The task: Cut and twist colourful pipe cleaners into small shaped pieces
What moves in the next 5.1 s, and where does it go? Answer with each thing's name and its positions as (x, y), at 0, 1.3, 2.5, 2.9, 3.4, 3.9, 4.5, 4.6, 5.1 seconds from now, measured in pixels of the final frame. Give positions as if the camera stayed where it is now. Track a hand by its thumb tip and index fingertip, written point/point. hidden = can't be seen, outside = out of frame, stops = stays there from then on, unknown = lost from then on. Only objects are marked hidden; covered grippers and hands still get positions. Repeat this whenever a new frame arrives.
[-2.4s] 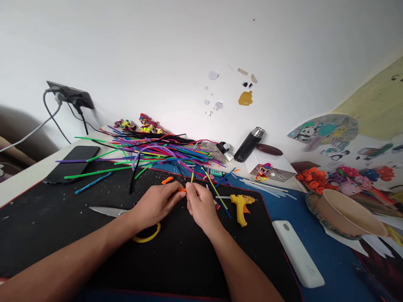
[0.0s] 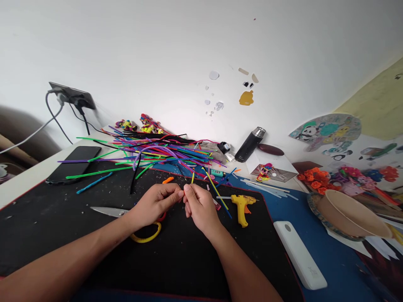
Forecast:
left hand: (184, 192)/(177, 205) (183, 191)/(178, 202) (184, 186)/(177, 201) (183, 188)/(174, 200) (183, 185)/(176, 199) (185, 189)/(175, 203) (186, 189)/(179, 200) (185, 188)/(182, 196) (181, 191)/(181, 190)

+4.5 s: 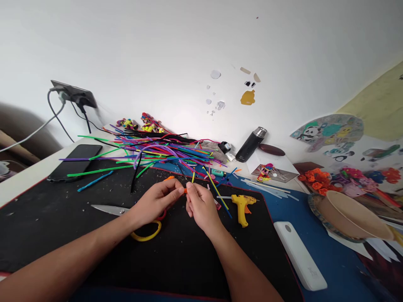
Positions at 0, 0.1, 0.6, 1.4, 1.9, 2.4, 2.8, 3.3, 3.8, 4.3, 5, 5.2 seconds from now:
short folded orange pipe cleaner piece: (185, 191) (184, 192) (180, 188) (169, 176) (168, 178) (170, 179) (171, 178) (173, 181) (171, 180) (169, 182) stops
left hand: (186, 188)/(179, 199) (186, 187)/(182, 195) (181, 190)/(182, 189) (168, 175)/(167, 177) (170, 180)/(169, 179) (171, 180)/(169, 181) (170, 181)/(170, 182) (173, 182)/(172, 185) (174, 180)/(173, 178) (176, 157)/(179, 148) (172, 150)/(180, 144) (176, 158)/(181, 152)
right hand: (187, 182)/(189, 201) (187, 183)/(188, 201) (184, 185)/(183, 202) (189, 180)/(186, 197) (184, 186)/(183, 201) (186, 182)/(185, 198) (186, 182)/(185, 198) (183, 185)/(183, 201) (181, 188)/(181, 203) (178, 192)/(178, 204) (169, 202)/(175, 211) (168, 205)/(174, 212)

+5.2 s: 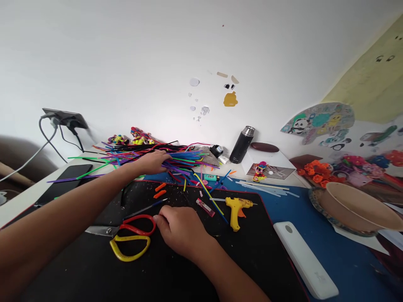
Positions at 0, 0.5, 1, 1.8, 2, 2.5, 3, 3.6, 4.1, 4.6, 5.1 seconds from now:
long orange pipe cleaner: hidden hidden hidden hidden hidden (185, 151) (186, 147) (158, 118) (171, 189) (171, 190) (176, 176)
left hand: (167, 168)/(172, 160) (175, 161)/(181, 152) (175, 171)/(180, 167) (178, 159)/(183, 155) (179, 158)/(181, 156) (179, 158)/(180, 158) (180, 147)/(179, 149) (162, 127)/(160, 128) (169, 190)/(174, 191) (169, 192)/(172, 192) (152, 174)/(150, 177)
right hand: (154, 218)/(162, 225) (154, 221)/(162, 224) (152, 227)/(161, 227) (151, 229)/(159, 226) (151, 229)/(159, 227) (151, 229)/(159, 227) (150, 229)/(159, 226) (161, 206)/(163, 209) (175, 188)/(175, 191) (179, 185)/(179, 192) (199, 173)/(201, 185)

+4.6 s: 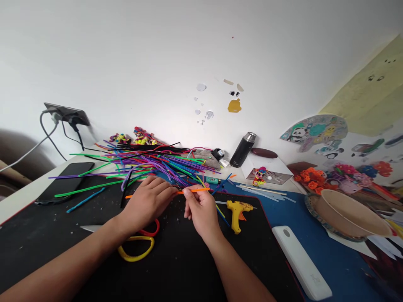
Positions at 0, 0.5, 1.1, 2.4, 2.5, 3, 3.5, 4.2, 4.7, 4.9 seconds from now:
long orange pipe cleaner: (176, 192) (182, 178) (181, 194) (170, 213) (170, 213) (168, 211) (170, 207) (168, 200) (165, 190) (163, 185)
left hand: (175, 194)/(177, 194) (158, 175)/(155, 178) (153, 173)/(155, 175) (176, 197)/(174, 195) (176, 198)/(174, 195) (174, 195)/(171, 196) (174, 191)/(170, 194) (171, 186)/(166, 189) (163, 178)/(158, 180) (162, 176)/(156, 177)
right hand: (185, 188)/(184, 194) (205, 177)/(205, 188) (205, 177)/(198, 184) (170, 197)/(169, 215) (169, 198)/(169, 215) (169, 202)/(166, 214) (166, 204)/(164, 210) (161, 214)/(169, 215) (162, 209)/(169, 207) (166, 203)/(170, 209)

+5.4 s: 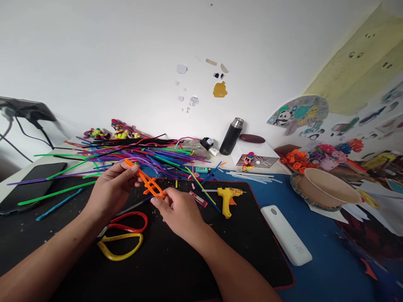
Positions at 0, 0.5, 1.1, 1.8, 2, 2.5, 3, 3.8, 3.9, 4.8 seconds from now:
left hand: (141, 168)/(137, 170) (142, 170)/(137, 171) (140, 168)/(136, 172) (139, 168)/(136, 168) (140, 170)/(137, 169) (137, 170)/(134, 169) (134, 168)/(130, 170) (133, 167)/(128, 169) (133, 166)/(129, 169) (130, 167)/(125, 168)
right hand: (151, 200)/(160, 204) (151, 198)/(160, 206) (155, 195)/(157, 204) (154, 198)/(154, 208) (154, 198)/(153, 208) (152, 201)/(150, 212) (154, 197)/(150, 207) (160, 186)/(153, 204) (158, 188)/(155, 205) (163, 183)/(157, 204)

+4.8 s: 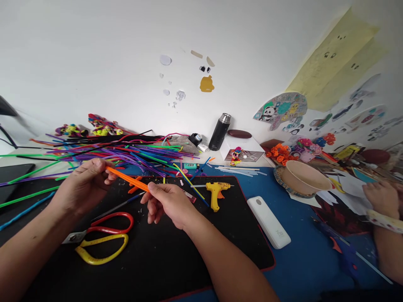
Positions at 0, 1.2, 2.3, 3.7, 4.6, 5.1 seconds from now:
long orange pipe cleaner: (127, 178) (127, 177) (126, 176) (141, 166) (159, 173) (160, 176)
left hand: (109, 165)/(104, 167) (112, 162)/(106, 165) (132, 178)/(135, 182) (129, 159)/(135, 163) (154, 169)/(158, 175) (156, 172)/(157, 180)
right hand: (148, 181)/(142, 202) (146, 183)/(147, 201) (144, 186)/(148, 204) (154, 175)/(152, 183) (166, 168)/(169, 179) (168, 168)/(167, 175)

